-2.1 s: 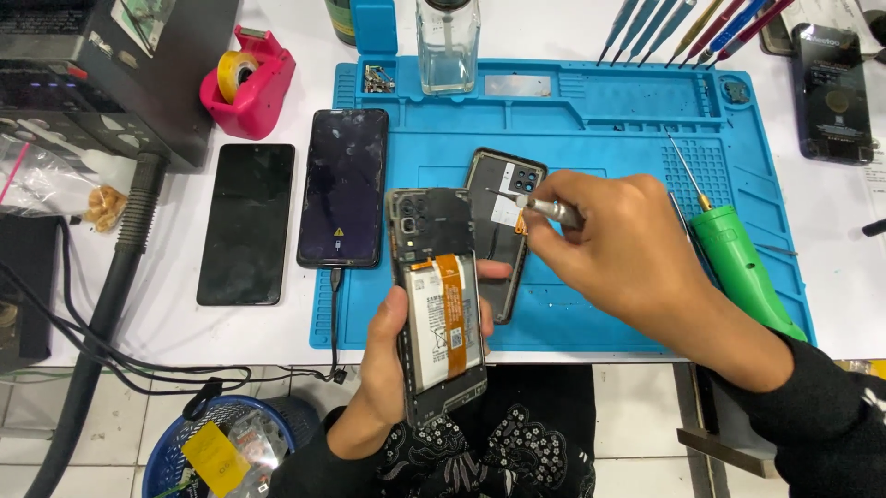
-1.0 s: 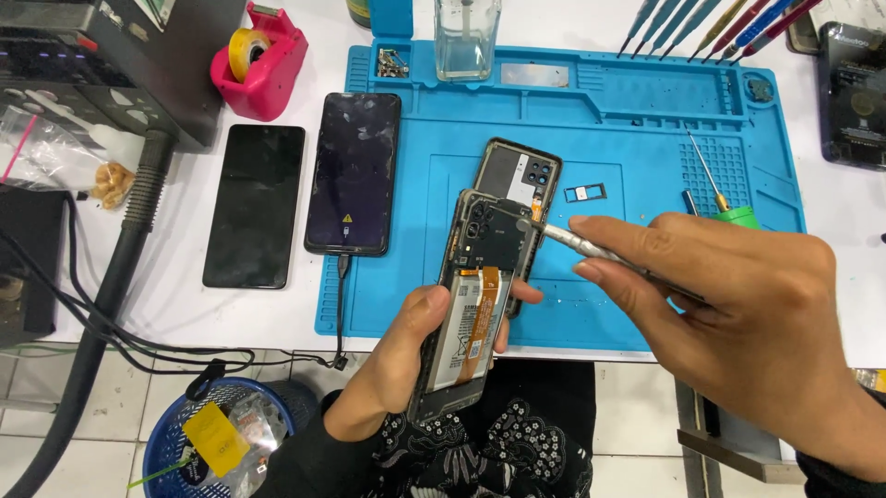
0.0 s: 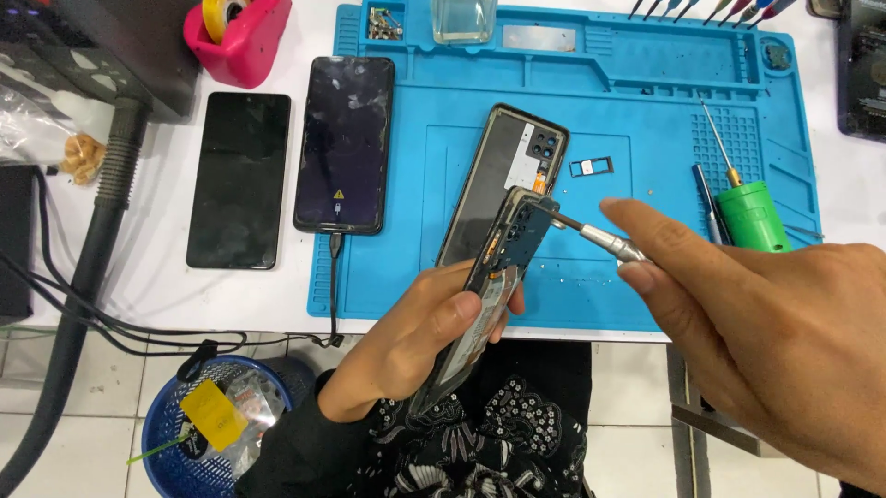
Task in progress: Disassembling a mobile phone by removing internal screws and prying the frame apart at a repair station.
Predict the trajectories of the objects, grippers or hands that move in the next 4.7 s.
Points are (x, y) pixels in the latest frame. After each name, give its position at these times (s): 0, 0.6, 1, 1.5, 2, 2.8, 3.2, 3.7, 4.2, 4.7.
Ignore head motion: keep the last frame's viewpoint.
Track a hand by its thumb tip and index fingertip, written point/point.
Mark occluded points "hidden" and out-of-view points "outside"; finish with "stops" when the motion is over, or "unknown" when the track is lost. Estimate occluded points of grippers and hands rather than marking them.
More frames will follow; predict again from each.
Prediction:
opened phone with exposed battery: (485, 302) (484, 305) (491, 306) (487, 301) (484, 301) (480, 303) (477, 295) (436, 271) (448, 274) (465, 286)
silver precision screwdriver: (616, 246) (606, 243) (622, 260) (588, 236) (616, 253) (631, 261) (626, 249) (567, 275) (593, 251) (551, 282)
black plastic motherboard cover: (521, 232) (520, 238) (526, 237) (524, 234) (520, 234) (518, 234) (509, 223) (443, 189) (464, 197) (488, 212)
left hand: (474, 293)/(519, 321) (473, 300)/(518, 327) (482, 299)/(521, 322) (475, 295)/(523, 319) (467, 299)/(522, 316) (465, 293)/(519, 321) (457, 286)/(531, 301) (388, 248)/(488, 231) (405, 258)/(505, 271) (433, 278)/(522, 291)
right hand: (640, 289)/(612, 201) (638, 286)/(599, 210) (612, 307)/(624, 188) (648, 275)/(598, 217) (642, 279)/(641, 254) (609, 304)/(637, 183) (624, 291)/(627, 225) (559, 281)/(508, 228) (590, 282)/(564, 213) (561, 311)/(557, 260)

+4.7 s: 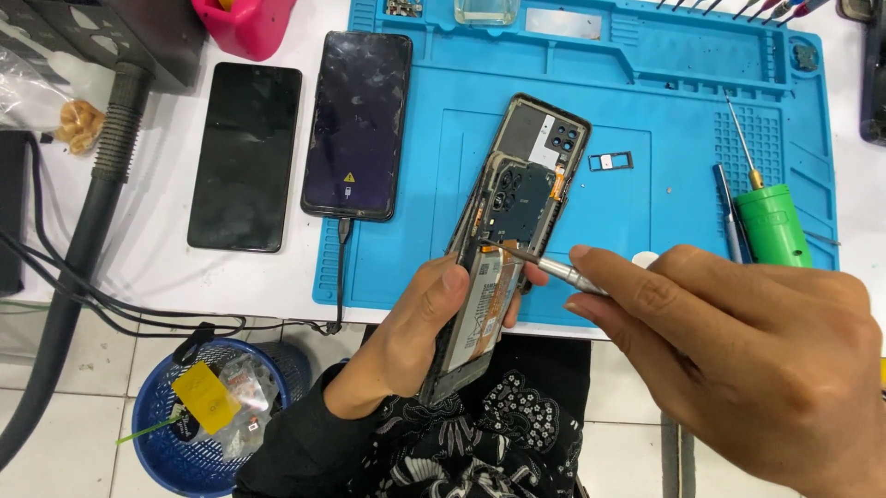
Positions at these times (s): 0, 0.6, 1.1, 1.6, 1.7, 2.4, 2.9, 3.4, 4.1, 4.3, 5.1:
opened phone with exposed battery: (487, 279) (494, 283) (494, 287) (493, 288) (493, 289) (494, 284) (467, 270) (464, 266) (468, 272) (461, 272) (466, 295)
silver precision screwdriver: (579, 279) (561, 292) (587, 308) (595, 306) (606, 313) (599, 302) hidden hidden (668, 265) (682, 260) (624, 253)
triangular pry pick: (644, 260) (644, 260) (644, 260) (644, 260) (644, 260) (644, 260) hidden hidden hidden hidden (558, 257)
black plastic motherboard cover: (516, 203) (528, 215) (531, 220) (524, 222) (524, 224) (529, 213) (483, 186) (471, 183) (485, 207) (474, 206) (489, 225)
left hand: (458, 270)/(543, 287) (473, 286)/(528, 304) (470, 286)/(530, 299) (468, 286)/(529, 301) (470, 288)/(531, 303) (472, 285)/(534, 298) (421, 246)/(520, 224) (410, 241)/(519, 236) (399, 221)/(515, 220) (393, 216)/(510, 212) (412, 210)/(529, 247)
right hand: (587, 310)/(586, 257) (632, 328)/(566, 273) (569, 379)/(579, 250) (612, 332)/(616, 300) (592, 363)/(619, 255) (605, 330)/(608, 301) (657, 287)/(581, 193) (616, 301)/(555, 203) (651, 288)/(656, 263) (652, 289)/(673, 271) (573, 246)/(571, 267)

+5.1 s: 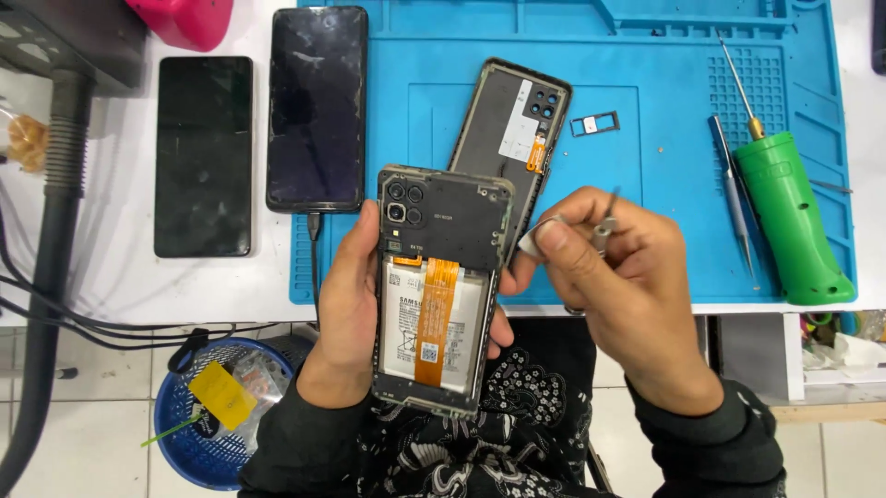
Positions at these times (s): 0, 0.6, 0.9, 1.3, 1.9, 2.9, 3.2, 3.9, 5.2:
opened phone with exposed battery: (438, 290) (434, 292) (433, 290) (438, 291) (452, 287) (456, 287) (452, 285) (453, 282) (459, 288)
silver precision screwdriver: (602, 232) (598, 261) (587, 265) (595, 270) (608, 275) (692, 218) (599, 227) (691, 228) (575, 291)
triangular pry pick: (532, 242) (517, 252) (513, 259) (515, 265) hidden hidden hidden hidden (639, 219)
black plastic motherboard cover: (444, 217) (444, 217) (441, 217) (451, 220) (463, 222) (598, 120) (562, 156) (502, 154) (502, 154)
left hand: (371, 204)/(503, 231) (376, 198)/(503, 229) (377, 199)/(498, 224) (385, 198)/(507, 245) (390, 205)/(517, 245) (371, 217)/(513, 227) (363, 221)/(509, 227) (364, 222)/(506, 221) (375, 235)/(508, 237)
right hand: (546, 229)/(547, 251) (535, 238)/(527, 264) (523, 247)/(518, 268) (527, 255)/(526, 282) (537, 254)/(530, 269) (637, 160)/(634, 168) (604, 167)/(586, 175) (637, 223)/(657, 222) (501, 261)/(494, 269)

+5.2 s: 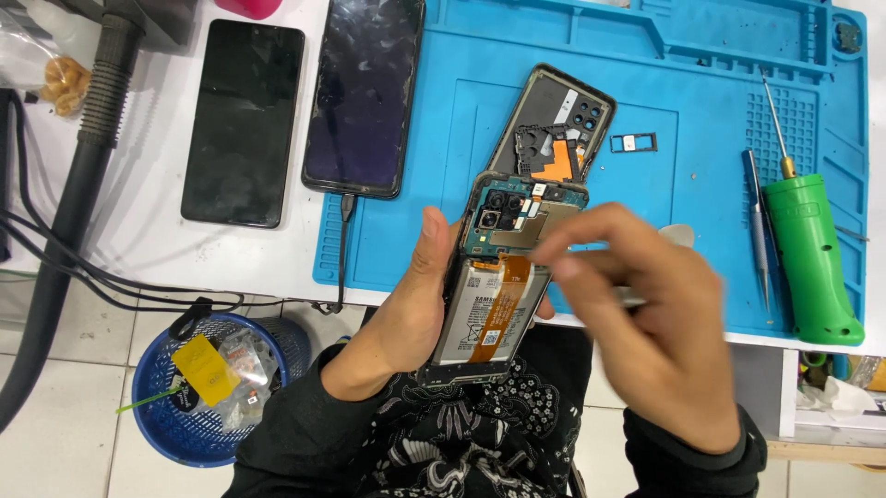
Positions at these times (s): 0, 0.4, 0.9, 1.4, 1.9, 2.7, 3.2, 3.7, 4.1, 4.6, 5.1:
silver precision screwdriver: (626, 296) (612, 311) (652, 344) (608, 318) (566, 313) (625, 312) (603, 301) (593, 354) (564, 383) (564, 385) (571, 392)
left hand: (431, 217)/(550, 238) (434, 219)/(548, 213) (426, 211)/(559, 233) (437, 223)/(545, 222) (450, 229)/(549, 235) (440, 216)/(549, 216) (437, 225)/(538, 226) (432, 208)/(557, 234) (425, 196)/(556, 227) stops
right hand: (554, 258)/(542, 266) (535, 279)/(512, 277) (570, 309)/(550, 288) (556, 284)/(533, 269) (552, 288)/(536, 267) (550, 302)/(567, 265) (515, 304)/(545, 270) (533, 317)/(543, 326) (512, 359)/(531, 364) (517, 351)/(533, 360) (521, 356)/(541, 370)

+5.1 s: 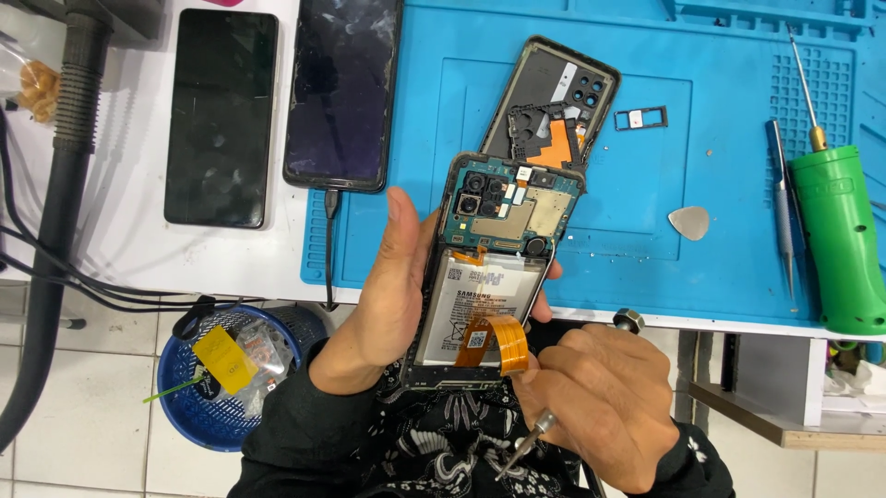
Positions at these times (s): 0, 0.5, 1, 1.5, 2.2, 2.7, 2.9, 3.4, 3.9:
opened phone with exposed battery: (497, 270) (494, 271) (496, 271) (499, 278) (499, 283) (506, 284) (508, 279) (505, 280) (489, 287)
silver precision screwdriver: (550, 415) (550, 417) (554, 405) (616, 395) (745, 228) (736, 171) (771, 205) stops
left hand: (398, 193)/(551, 217) (397, 197)/(551, 219) (400, 197)/(551, 219) (407, 208)/(559, 229) (459, 238)/(550, 235) (523, 292)/(553, 231) (523, 289)/(552, 234) (520, 291)/(527, 228) (519, 291)/(545, 224)
right hand: (513, 358)/(535, 374) (514, 363)/(535, 374) (518, 350)/(533, 361) (567, 335)/(585, 356) (731, 220)/(724, 188) (741, 198)/(747, 142) (692, 213)/(700, 203) (582, 265)/(604, 260) (522, 355)/(532, 367)

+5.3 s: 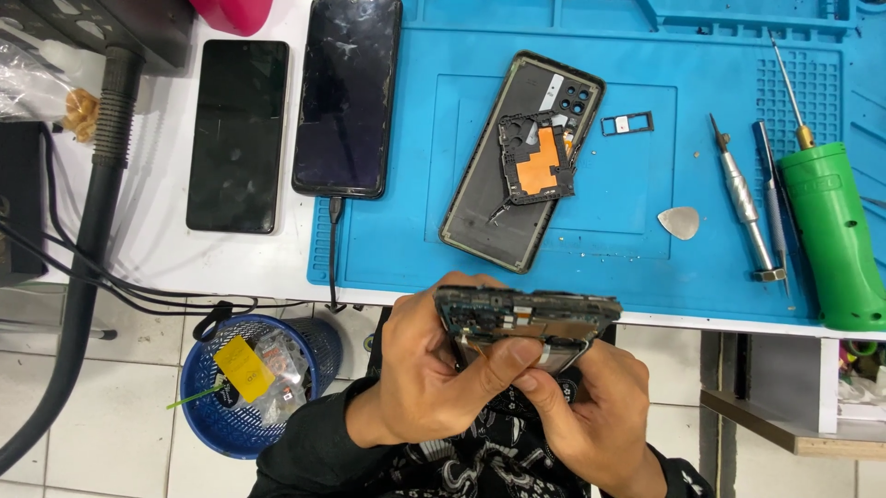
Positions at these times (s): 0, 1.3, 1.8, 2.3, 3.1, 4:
opened phone with exposed battery: (526, 329) (527, 316) (534, 324) (560, 342) (584, 370) (549, 318)
left hand: (529, 342)/(519, 318) (537, 328)/(527, 276) (542, 332)/(536, 292) (552, 363)/(549, 317) (563, 390)/(572, 341) (563, 332)/(537, 311)
right hand: (527, 370)/(537, 348) (531, 366)/(529, 337) (535, 367)/(540, 362) (587, 354)/(602, 322) (607, 374)/(618, 339) (606, 346)/(592, 304)

